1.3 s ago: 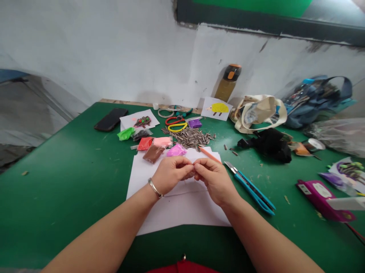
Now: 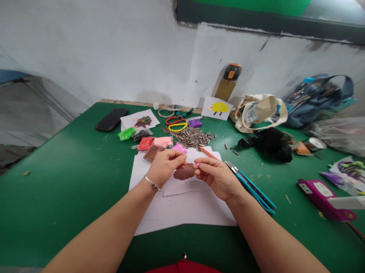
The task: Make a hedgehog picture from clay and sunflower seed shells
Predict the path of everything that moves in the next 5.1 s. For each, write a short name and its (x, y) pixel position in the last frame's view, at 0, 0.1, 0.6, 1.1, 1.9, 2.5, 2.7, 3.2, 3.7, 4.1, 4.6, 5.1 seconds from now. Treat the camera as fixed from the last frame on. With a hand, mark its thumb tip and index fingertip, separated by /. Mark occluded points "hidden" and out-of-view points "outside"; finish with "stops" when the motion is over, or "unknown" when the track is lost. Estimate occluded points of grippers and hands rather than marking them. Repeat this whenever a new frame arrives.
small piece of pink clay: (197, 165) (196, 165) (197, 166) hidden hidden hidden hidden hidden hidden (196, 177) (195, 176) hidden
right hand: (200, 164)/(196, 161) (199, 164)/(196, 162) (199, 163)/(197, 165) (200, 161)/(200, 169) (197, 164)/(201, 173) (197, 168)/(195, 164) (197, 169)/(197, 167) (198, 173)/(192, 177) (197, 177)/(191, 176) (200, 176)/(191, 177) (201, 178)/(196, 184) (202, 178)/(194, 183)

